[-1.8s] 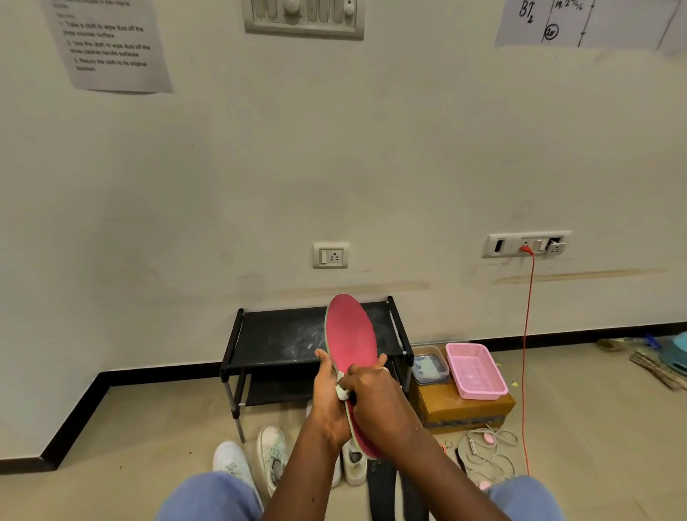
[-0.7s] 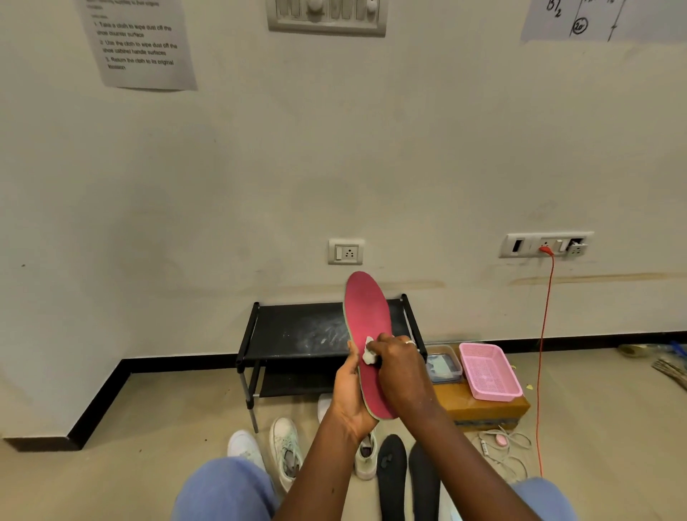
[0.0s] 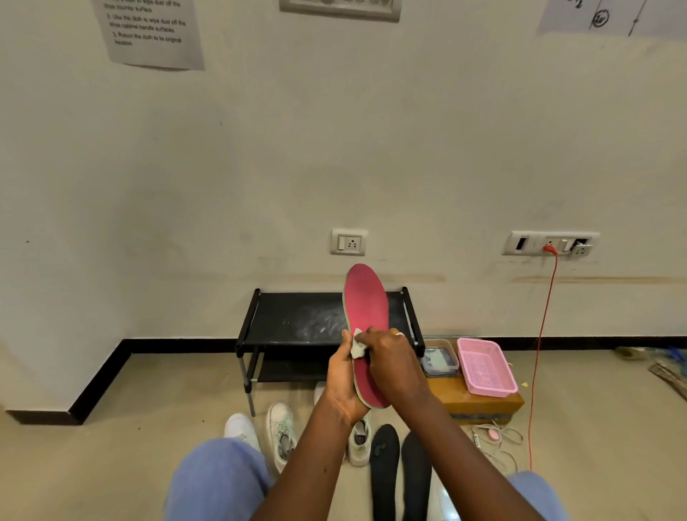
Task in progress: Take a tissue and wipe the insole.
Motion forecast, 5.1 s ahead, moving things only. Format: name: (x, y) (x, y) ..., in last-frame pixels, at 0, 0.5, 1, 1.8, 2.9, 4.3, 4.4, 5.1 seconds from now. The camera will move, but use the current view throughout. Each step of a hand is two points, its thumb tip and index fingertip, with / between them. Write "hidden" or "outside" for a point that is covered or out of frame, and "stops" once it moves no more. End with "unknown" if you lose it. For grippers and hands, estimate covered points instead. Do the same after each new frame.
pink insole: (367, 333) (358, 339) (364, 341) (367, 335) (372, 346) (380, 348) (382, 350) (376, 353)
crumpled white tissue: (357, 344) (358, 387) (355, 368) (369, 343) (367, 375) (365, 367) (369, 353) (366, 381)
left hand: (353, 330)/(388, 332) (337, 332)/(381, 333) (351, 338)/(386, 342) (356, 340)/(381, 338) (354, 339)/(397, 347) (359, 342)/(394, 347) (363, 345)/(394, 345) (353, 339)/(395, 342)
right hand: (366, 338)/(353, 333) (365, 390)/(354, 382) (364, 368)/(351, 363) (377, 346)/(370, 343) (376, 371)/(362, 375) (374, 360)/(365, 359) (376, 344)/(367, 347) (373, 378)/(360, 372)

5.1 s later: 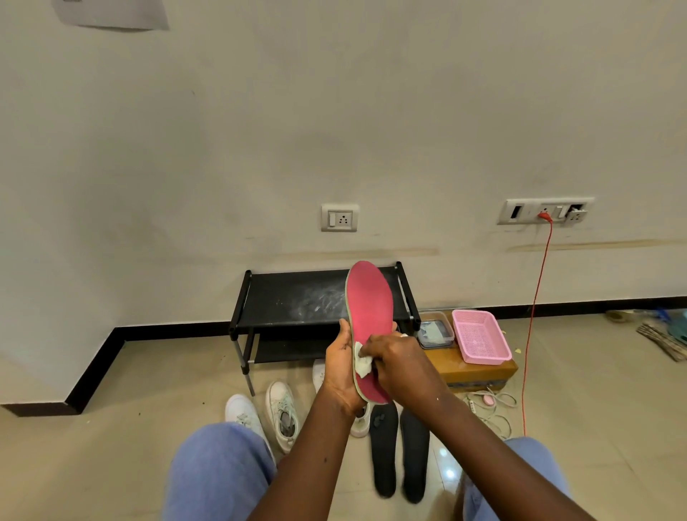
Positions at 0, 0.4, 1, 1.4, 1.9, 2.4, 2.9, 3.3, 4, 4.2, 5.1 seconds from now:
pink insole: (371, 331) (370, 342) (381, 364) (380, 360) (384, 370) (379, 368) (382, 379) (371, 369) (362, 364) (354, 356) (359, 368)
crumpled white tissue: (362, 360) (362, 327) (372, 323) (372, 341) (373, 335) (369, 374) (378, 310) (363, 353) (361, 314) (349, 355) (355, 312)
left hand: (347, 318)/(391, 319) (346, 319)/(381, 316) (359, 324)/(395, 326) (356, 320)/(392, 326) (367, 326)/(395, 329) (350, 321)/(394, 332) (362, 331)/(392, 341) (345, 329)/(385, 334) (342, 329)/(375, 330) (337, 318)/(372, 322) (338, 336)/(372, 338)
right hand: (369, 357)/(356, 351) (375, 323)/(361, 323) (381, 319)/(369, 325) (384, 337)/(367, 338) (385, 332)/(370, 330) (378, 380)/(366, 381) (389, 305)/(378, 305) (369, 353)/(360, 359) (366, 308)/(362, 309) (348, 348)/(343, 362) (364, 313)/(353, 311)

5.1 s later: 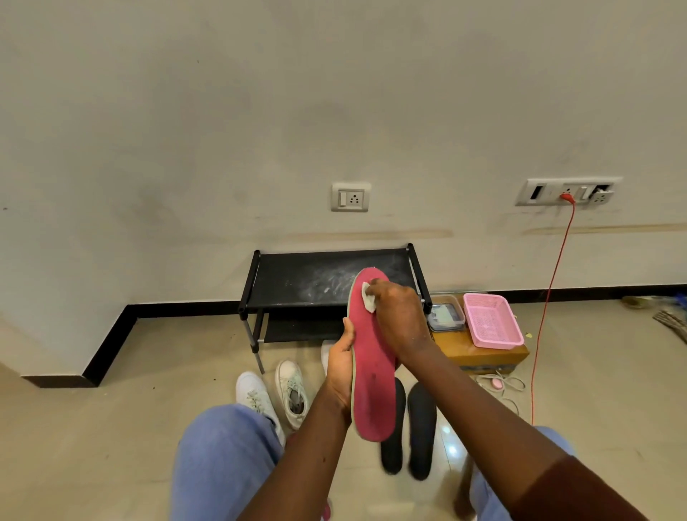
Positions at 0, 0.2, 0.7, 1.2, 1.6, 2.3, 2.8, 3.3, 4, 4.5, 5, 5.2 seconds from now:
pink insole: (372, 353) (367, 351) (388, 362) (357, 353) (344, 413) (341, 437) (340, 430) (340, 438) stops
pink insole: (297, 446) (297, 446) (297, 446) (297, 446) (297, 446) (297, 446) (314, 400) (308, 420) (321, 320) (330, 410) (347, 344) (351, 298)
crumpled white tissue: (368, 297) (358, 340) (388, 364) (354, 367) (352, 444) (352, 473) (347, 472) (322, 505) (343, 451) (364, 378) (366, 322) (364, 294)
left hand: (351, 321)/(386, 323) (340, 319)/(380, 321) (359, 332)/(398, 339) (334, 340)/(365, 351) (330, 406)/(329, 405) (338, 468)/(340, 460) (314, 475)/(317, 467) (309, 494)/(305, 494) (320, 414)/(343, 422) (316, 356)/(345, 355) (329, 306)/(361, 300) (334, 277)/(367, 272)
right hand: (377, 298)/(366, 295) (369, 343)/(357, 346) (387, 365)/(383, 364) (355, 377)/(351, 372) (354, 447)/(348, 445) (347, 463)/(350, 470) (345, 476)/(343, 469) (324, 503)/(319, 494) (347, 461)/(333, 441) (364, 406)/(350, 373) (363, 319)/(358, 307) (360, 280)/(353, 266)

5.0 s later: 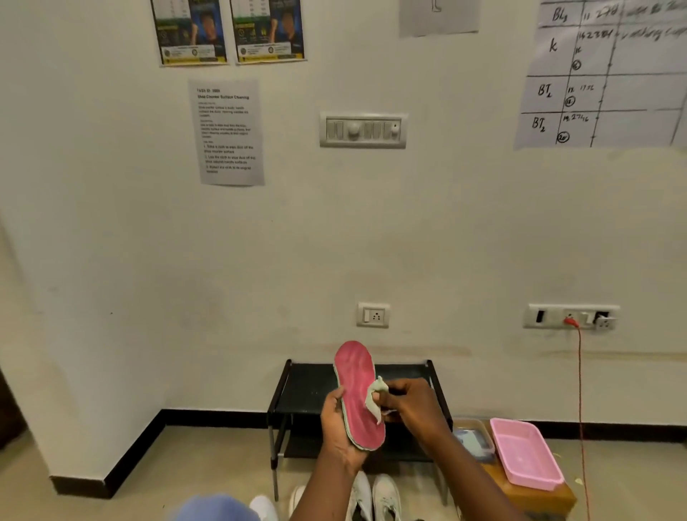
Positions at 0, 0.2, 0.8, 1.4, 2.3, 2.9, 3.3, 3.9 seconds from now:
pink insole: (359, 395) (362, 371) (367, 361) (369, 364) (365, 360) (365, 365) (372, 366) (359, 370)
crumpled white tissue: (376, 399) (375, 377) (362, 393) (355, 381) (360, 398) (360, 396) (364, 390) (385, 371)
left hand: (349, 386)/(373, 382) (353, 363)/(378, 360) (359, 356)/(387, 353) (359, 362)/(383, 362) (353, 359)/(380, 360) (350, 356)/(385, 363) (355, 359)/(389, 363) (378, 371)/(379, 371)
right hand: (373, 395)/(370, 386) (372, 365)/(368, 355) (374, 390)/(359, 389) (365, 378)/(352, 376) (366, 394)/(355, 399) (366, 389)/(354, 381) (367, 382)/(367, 386) (393, 372)/(389, 364)

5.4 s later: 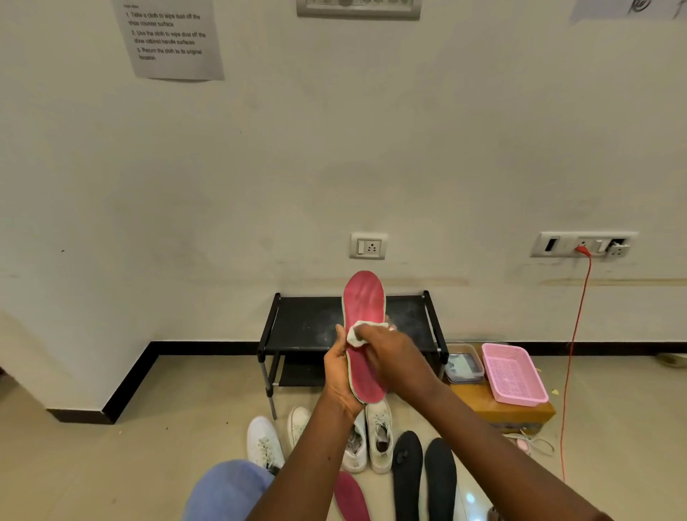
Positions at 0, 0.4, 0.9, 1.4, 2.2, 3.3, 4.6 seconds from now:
pink insole: (365, 335) (357, 332) (366, 331) (357, 326) (343, 323) (351, 314) (349, 328)
crumpled white tissue: (361, 333) (363, 367) (358, 330) (360, 376) (352, 377) (359, 316) (359, 366)
left hand: (342, 324)/(384, 323) (336, 326)/(379, 326) (345, 329)/(377, 324) (336, 322)/(375, 325) (325, 320)/(361, 322) (344, 314)/(374, 312) (337, 326)/(371, 324)
right hand: (361, 339)/(357, 336) (364, 389)/(347, 378) (353, 332)/(349, 319) (368, 381)/(352, 365) (362, 382)/(343, 371) (365, 338)/(354, 325) (374, 377)/(354, 378)

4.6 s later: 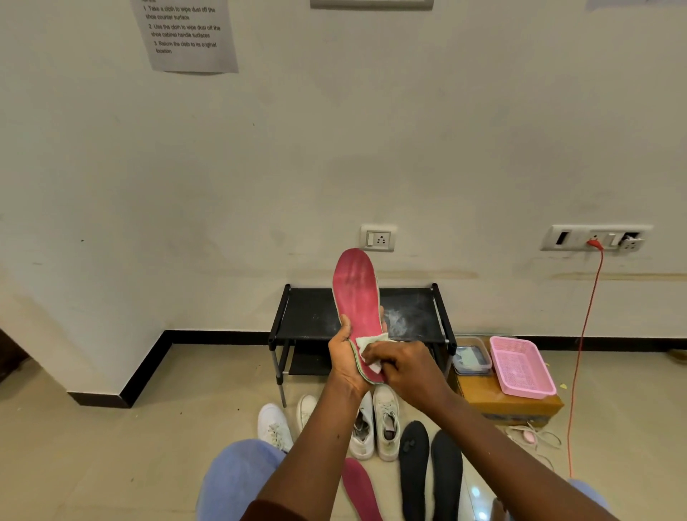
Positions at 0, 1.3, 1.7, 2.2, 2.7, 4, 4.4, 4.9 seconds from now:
pink insole: (360, 315) (353, 316) (349, 320) (362, 326) (372, 322) (367, 330) (360, 338) (370, 358)
crumpled white tissue: (370, 350) (393, 357) (389, 370) (371, 362) (373, 335) (359, 354) (354, 379) (359, 358)
left hand: (349, 312)/(382, 310) (336, 314)/(370, 308) (333, 318)/(366, 312) (347, 321)/(383, 323) (354, 318)/(393, 316) (347, 319)/(385, 318) (345, 327)/(386, 331) (357, 358)/(382, 350)
right hand: (384, 360)/(365, 362) (403, 346)/(387, 338) (403, 367)/(382, 364) (380, 359)/(367, 356) (366, 324)/(371, 330) (360, 344)/(350, 337) (361, 375)/(351, 373) (368, 355)/(354, 353)

